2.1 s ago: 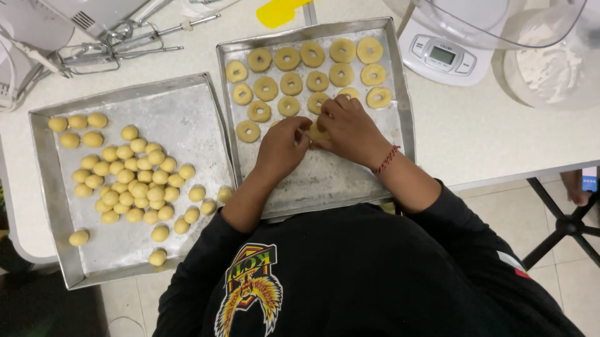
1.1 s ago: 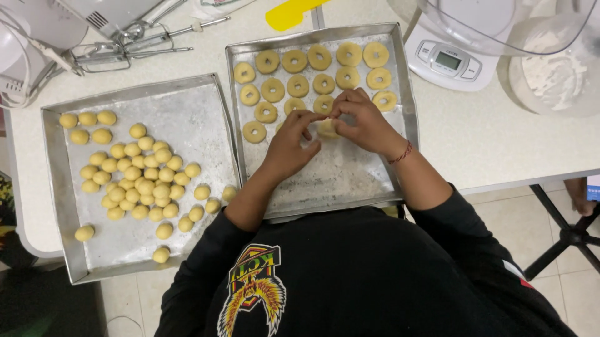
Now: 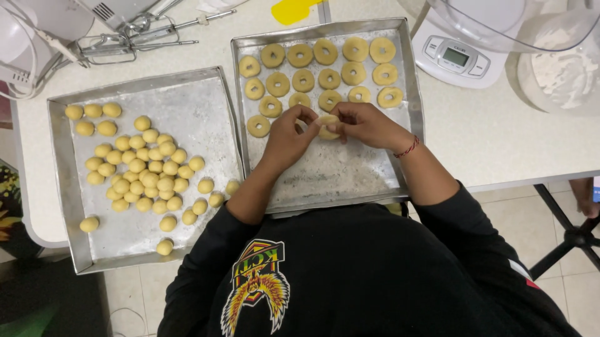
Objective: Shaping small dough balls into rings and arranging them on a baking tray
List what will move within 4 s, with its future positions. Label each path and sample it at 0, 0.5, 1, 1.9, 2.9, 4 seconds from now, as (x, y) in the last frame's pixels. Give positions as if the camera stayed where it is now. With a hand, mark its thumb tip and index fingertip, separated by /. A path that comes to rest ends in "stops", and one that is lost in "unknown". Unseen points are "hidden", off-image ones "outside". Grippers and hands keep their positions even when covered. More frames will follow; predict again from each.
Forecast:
pale yellow dough ring: (328, 126) (325, 130) (324, 129) (322, 129) (324, 128) (313, 125)
left hand: (319, 123)/(316, 118) (290, 113)/(288, 94) (288, 113)/(283, 94) (299, 113)/(303, 103) (311, 121)/(312, 114) (182, 130)/(174, 119)
right hand: (330, 129)/(330, 129) (323, 143)/(330, 130) (320, 140)/(329, 132) (324, 144)/(327, 130) (330, 126)/(332, 115) (322, 120)/(319, 115)

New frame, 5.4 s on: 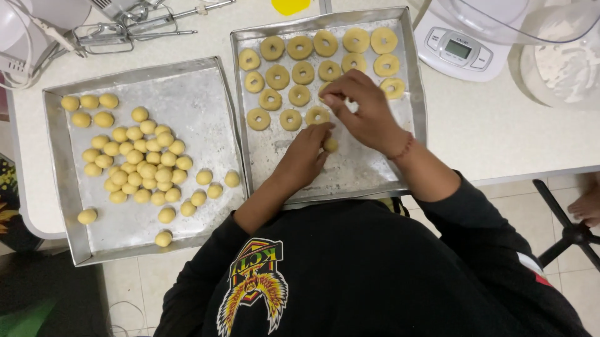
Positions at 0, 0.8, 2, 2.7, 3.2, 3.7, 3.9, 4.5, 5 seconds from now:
pale yellow dough piece: (330, 144) hidden (327, 148) (312, 123) (315, 123) (321, 126) (314, 119) (317, 123) (319, 123)
left hand: (326, 153)/(334, 125) (265, 120)/(265, 112) (299, 125)/(292, 109) (318, 126)/(310, 120) (317, 127)/(313, 125) (319, 125)/(315, 125) (309, 118)/(307, 119) (316, 122)/(311, 121) (315, 121)/(315, 122)
right hand: (323, 97)/(321, 93) (274, 133)/(266, 100) (328, 148)/(321, 138) (315, 126)/(312, 107) (311, 130)/(311, 121) (317, 129)/(319, 124) (314, 125)/(317, 116) (315, 129)/(316, 122) (318, 126)/(315, 121)

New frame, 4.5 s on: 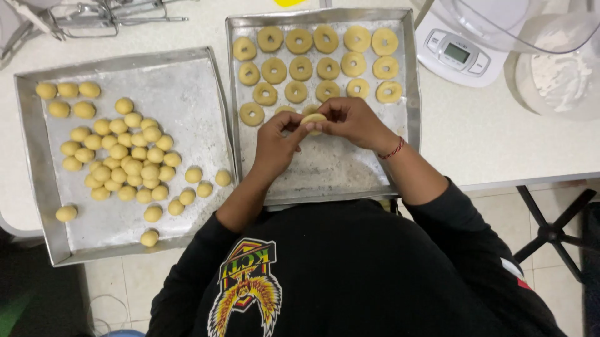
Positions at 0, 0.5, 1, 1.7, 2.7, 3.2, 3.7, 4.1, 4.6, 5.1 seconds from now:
pale yellow dough piece: (314, 124) (315, 123) (313, 120) (318, 121) (315, 120) (312, 118) (316, 118) (315, 117) (307, 150) (307, 149)
left hand: (313, 122)/(308, 121) (311, 121)/(312, 121) (318, 121)/(311, 111) (314, 122)/(312, 123) (313, 122)/(309, 119) (307, 116)/(308, 115) (310, 119)/(310, 119) (299, 110)/(303, 106) (281, 109)/(284, 105) (284, 110)/(289, 105)
right hand: (312, 130)/(313, 123) (314, 127)/(312, 121) (311, 126)/(312, 118) (315, 121)/(314, 118) (314, 121)/(314, 117) (309, 121)/(310, 114) (313, 118)/(312, 113) (319, 123)/(317, 111) (315, 159)/(310, 153) (313, 160)/(306, 147)

